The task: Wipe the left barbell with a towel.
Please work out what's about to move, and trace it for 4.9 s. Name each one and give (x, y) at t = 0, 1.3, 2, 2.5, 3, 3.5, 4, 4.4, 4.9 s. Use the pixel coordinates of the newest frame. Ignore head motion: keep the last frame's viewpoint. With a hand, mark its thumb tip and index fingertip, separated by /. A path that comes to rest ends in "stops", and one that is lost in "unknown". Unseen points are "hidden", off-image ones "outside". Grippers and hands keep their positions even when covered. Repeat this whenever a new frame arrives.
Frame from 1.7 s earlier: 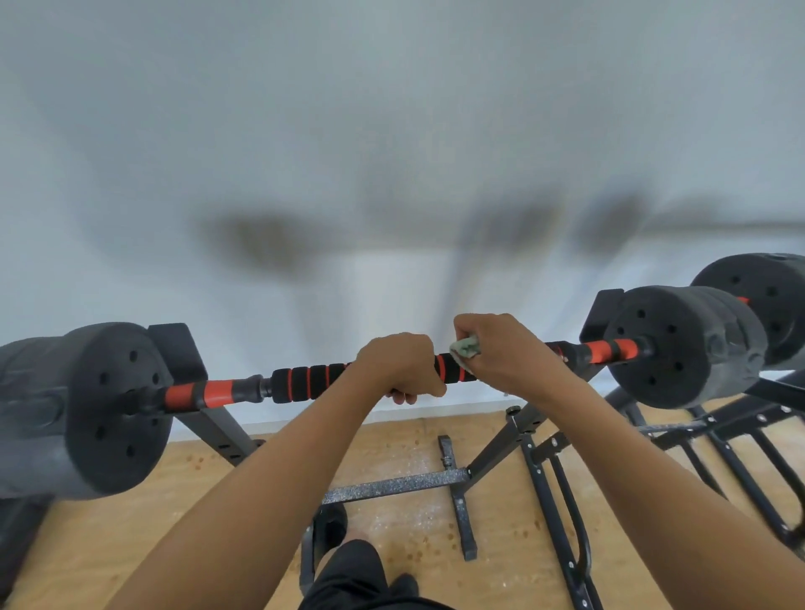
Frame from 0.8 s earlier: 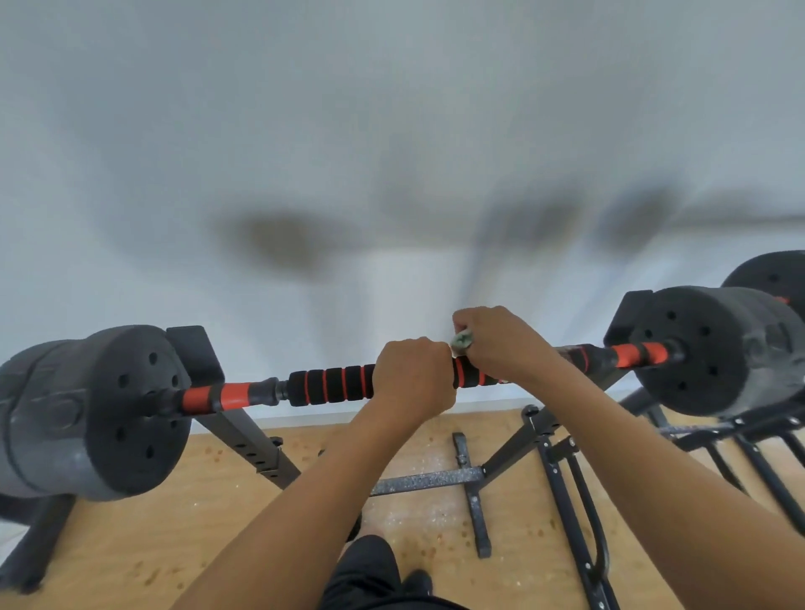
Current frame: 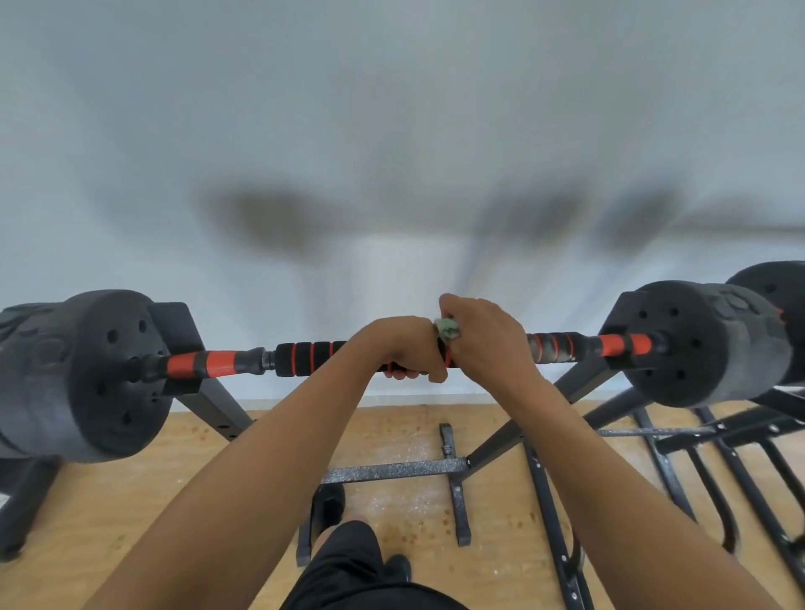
small pale green towel: (447, 328) (484, 356) (507, 359) (502, 350) (484, 333) (500, 347) (501, 345) (489, 337) (498, 343)
black and red barbell with foam grip: (405, 353) (410, 363) stops
left hand: (429, 373)/(421, 366) (425, 363)/(422, 358) (437, 380)/(428, 367) (457, 389)/(449, 341) (446, 360)/(442, 362) (456, 382)/(450, 378) (452, 362)/(454, 359) (431, 367)/(444, 374) (438, 368)/(436, 362)
right hand: (461, 336)/(454, 331) (478, 356)/(487, 356) (504, 359)/(514, 360) (502, 353)/(505, 355) (500, 344)/(495, 343) (505, 353)/(510, 356) (504, 349)/(509, 355) (494, 341)/(496, 347) (500, 348)/(503, 353)

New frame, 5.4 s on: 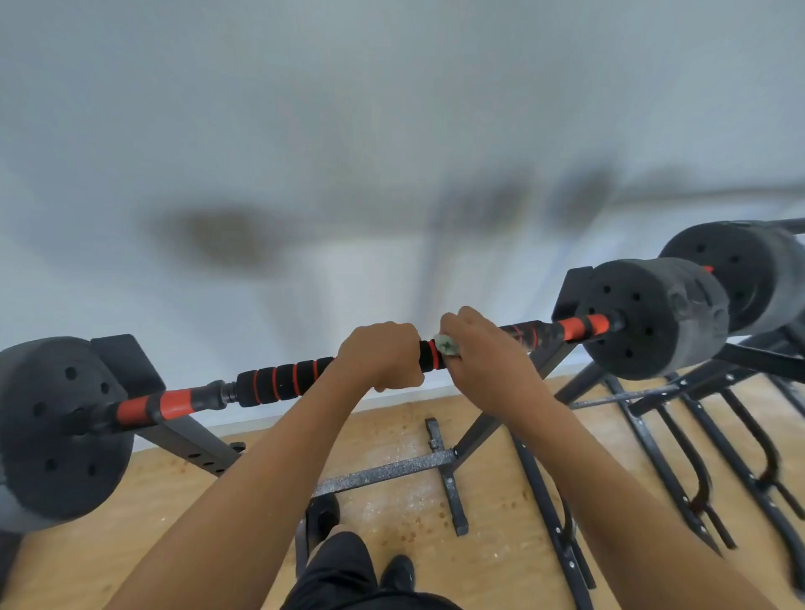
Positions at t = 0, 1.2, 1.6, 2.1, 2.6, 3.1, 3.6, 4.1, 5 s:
small pale green towel: (447, 345) (465, 354) (436, 351) (478, 354) (458, 326) (465, 338) (439, 322) (454, 326) (439, 315)
black and red barbell with foam grip: (380, 363) (383, 347) (384, 349) (382, 350) (382, 360) (389, 365) stops
left hand: (403, 368)/(401, 365) (412, 352)/(407, 345) (428, 381)/(412, 365) (429, 378)/(415, 366) (412, 356)/(412, 346) (449, 389)/(428, 383) (420, 353)/(420, 357) (419, 354)/(423, 359) (423, 354)/(426, 360)
right hand: (449, 348)/(449, 342) (469, 370)/(458, 333) (457, 363)/(436, 323) (475, 362)/(469, 333) (468, 324)/(460, 323) (460, 333)/(467, 334) (456, 321)/(451, 323) (467, 328)/(464, 331) (460, 319)/(454, 322)

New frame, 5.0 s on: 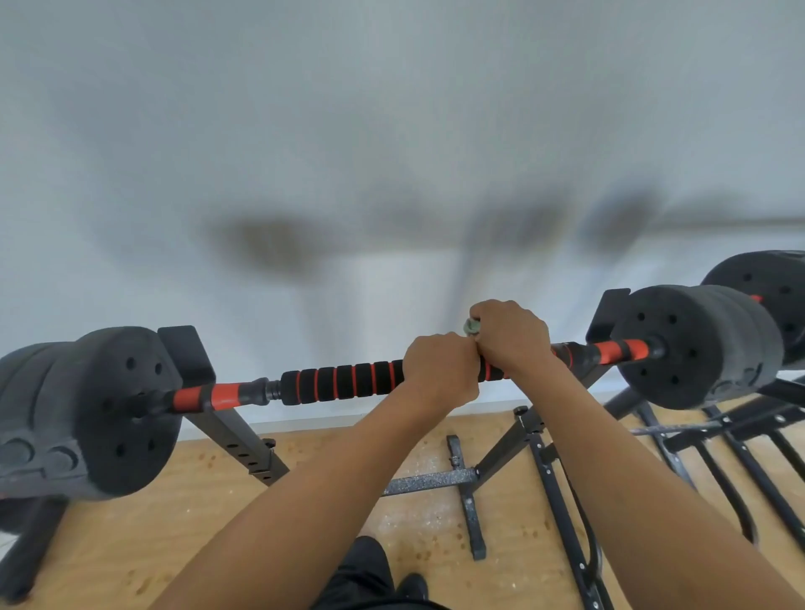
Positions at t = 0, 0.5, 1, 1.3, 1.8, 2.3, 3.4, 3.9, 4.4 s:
small pale green towel: (472, 327) (483, 330) (509, 352) (509, 349) (514, 389) (510, 354) (488, 331) (530, 378) (514, 340)
left hand: (455, 364)/(457, 370) (456, 364)/(460, 364) (469, 382)/(457, 345) (463, 371)/(457, 369) (465, 373)/(457, 367) (447, 367)/(459, 372) (465, 361)/(467, 360) (473, 361)/(470, 358) (476, 371)/(470, 358)
right hand: (493, 333)/(487, 335) (497, 335)/(497, 336) (512, 357)/(517, 354) (511, 356)/(515, 353) (516, 390)/(517, 391) (506, 356)/(518, 354) (492, 332)/(499, 337) (520, 379)/(525, 375) (516, 337)/(523, 342)

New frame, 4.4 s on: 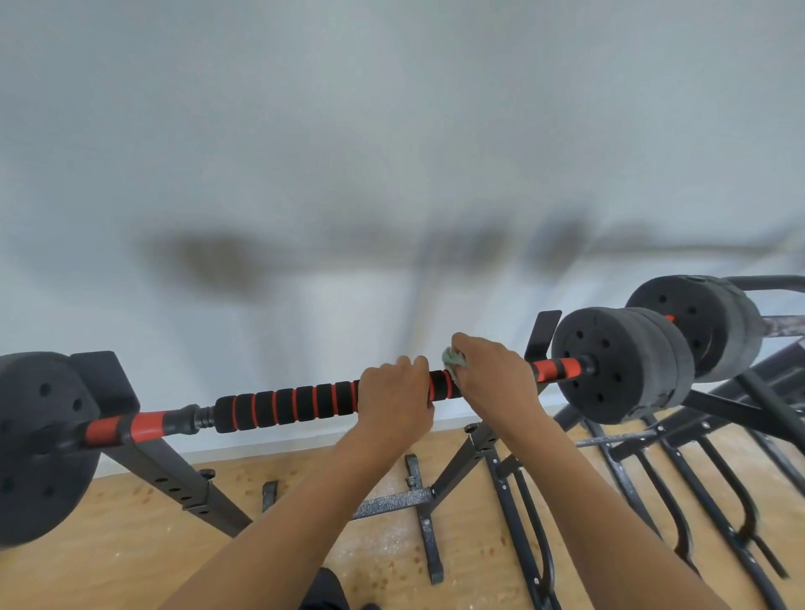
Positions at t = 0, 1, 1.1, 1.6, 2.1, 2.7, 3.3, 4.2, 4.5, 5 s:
small pale green towel: (454, 360) (448, 378) (450, 387) (443, 346) (462, 357) (489, 397) (468, 367) (467, 362) (452, 350) (462, 350)
left hand: (420, 390)/(414, 378) (422, 401)/(417, 396) (419, 399)/(418, 406) (423, 388)/(420, 388) (426, 402)/(421, 395) (426, 403)/(422, 391) (427, 396)/(422, 380) (439, 398)/(430, 396) (428, 397)/(429, 395) (432, 379)/(427, 380)
right hand: (456, 357)/(463, 361) (454, 376)/(459, 380) (457, 387)/(461, 390) (455, 350)/(452, 351) (472, 363)/(465, 357) (482, 400)/(482, 386) (466, 364)/(477, 365) (472, 364)/(474, 361) (453, 345)/(460, 347) (456, 346)/(467, 351)

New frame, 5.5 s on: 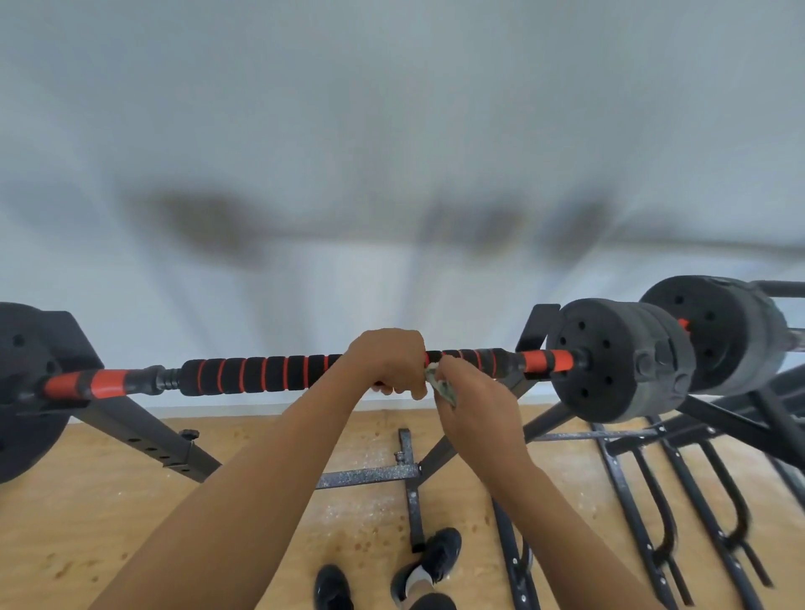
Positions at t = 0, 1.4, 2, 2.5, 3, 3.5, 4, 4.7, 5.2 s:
small pale green towel: (440, 385) (450, 337) (460, 342) (473, 360) (449, 345) (450, 346) (471, 390) (460, 344) (468, 346)
left hand: (414, 387)/(406, 381) (411, 371)/(417, 359) (422, 379)/(421, 368) (434, 386)/(423, 322) (423, 378)/(420, 366) (424, 377)/(419, 367) (423, 380)/(418, 368) (422, 375)/(418, 353) (421, 375)/(415, 374)
right hand: (442, 389)/(444, 386) (446, 329)/(457, 334) (458, 341)/(466, 340) (472, 360)/(479, 359) (444, 341)/(454, 346) (448, 342)/(451, 346) (463, 387)/(468, 386) (458, 337)/(469, 342) (460, 341)/(473, 348)

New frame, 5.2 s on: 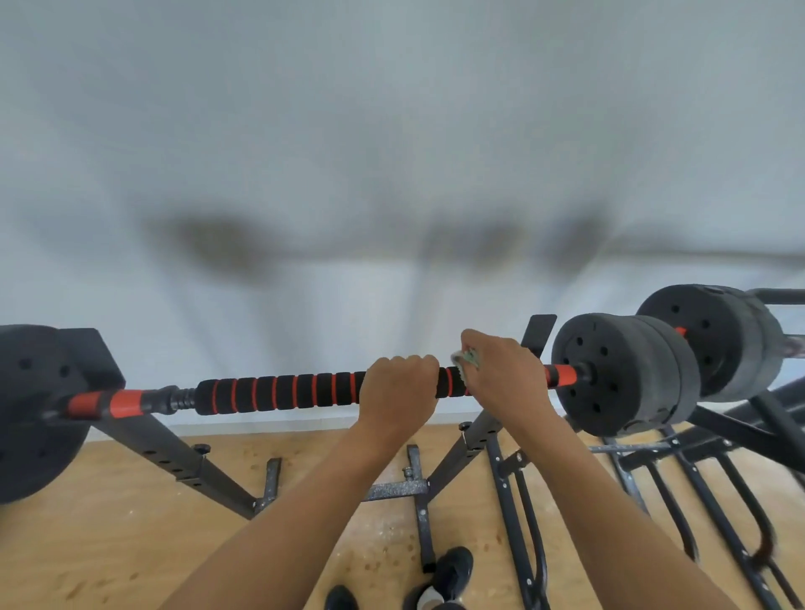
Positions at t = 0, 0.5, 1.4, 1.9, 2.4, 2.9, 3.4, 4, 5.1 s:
small pale green towel: (467, 357) (474, 376) (492, 374) (468, 349) (484, 385) (468, 361) (494, 382) (466, 350) (501, 393)
left hand: (423, 387)/(416, 385) (442, 407)/(425, 395) (434, 385)/(428, 372) (416, 394)/(423, 390) (420, 389)/(423, 387) (417, 390)/(423, 390) (433, 389)/(431, 364) (452, 394)/(445, 353) (443, 392)/(440, 389)
right hand: (459, 353)/(471, 359) (467, 376)/(476, 381) (477, 371)/(493, 380) (462, 348)/(468, 356) (473, 385)/(473, 378) (469, 362)/(472, 365) (478, 375)/(492, 375) (460, 342)/(473, 350) (488, 393)/(502, 393)

